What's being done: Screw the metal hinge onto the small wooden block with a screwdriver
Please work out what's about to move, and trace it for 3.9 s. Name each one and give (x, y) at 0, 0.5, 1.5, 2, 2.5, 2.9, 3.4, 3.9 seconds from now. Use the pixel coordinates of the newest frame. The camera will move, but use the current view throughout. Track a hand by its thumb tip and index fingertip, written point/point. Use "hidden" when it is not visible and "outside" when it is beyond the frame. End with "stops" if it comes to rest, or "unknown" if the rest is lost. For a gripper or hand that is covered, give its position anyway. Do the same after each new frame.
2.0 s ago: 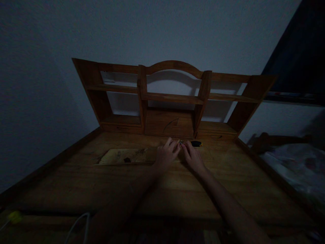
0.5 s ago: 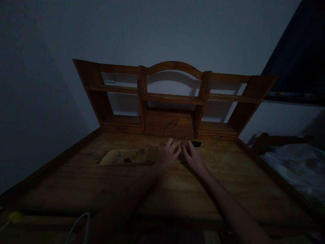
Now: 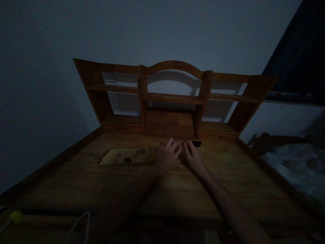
small wooden block with metal hinge: (182, 146) (182, 146) (181, 145) (180, 146) (181, 146) (181, 146) (180, 145) (170, 143)
left hand: (179, 146)/(179, 145) (179, 146)/(178, 146) (179, 146)/(178, 145) (179, 145)/(177, 145) (178, 145)/(177, 144) (178, 145)/(176, 145) (178, 145)/(177, 145) (166, 138)/(167, 139)

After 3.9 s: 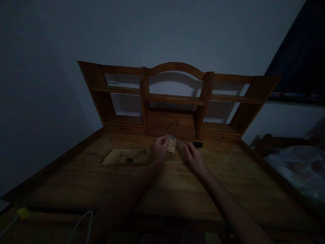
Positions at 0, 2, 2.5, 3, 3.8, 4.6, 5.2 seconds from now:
small wooden block with metal hinge: (171, 144) (167, 143) (169, 143) (169, 144) (176, 145) (177, 146) (178, 146)
left hand: (167, 139)/(168, 140) (162, 137)/(164, 141) (165, 137)/(166, 142) (166, 138)/(167, 142) (178, 144)/(177, 143) stops

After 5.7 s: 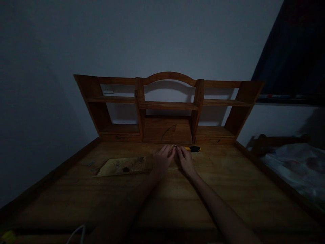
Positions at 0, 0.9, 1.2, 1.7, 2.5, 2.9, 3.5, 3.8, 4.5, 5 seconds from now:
right hand: (179, 149)/(176, 153) (178, 150)/(176, 152) (178, 150)/(177, 151) (179, 150)/(176, 152) (178, 149)/(178, 146) (178, 149)/(178, 146) (178, 150)/(176, 153) stops

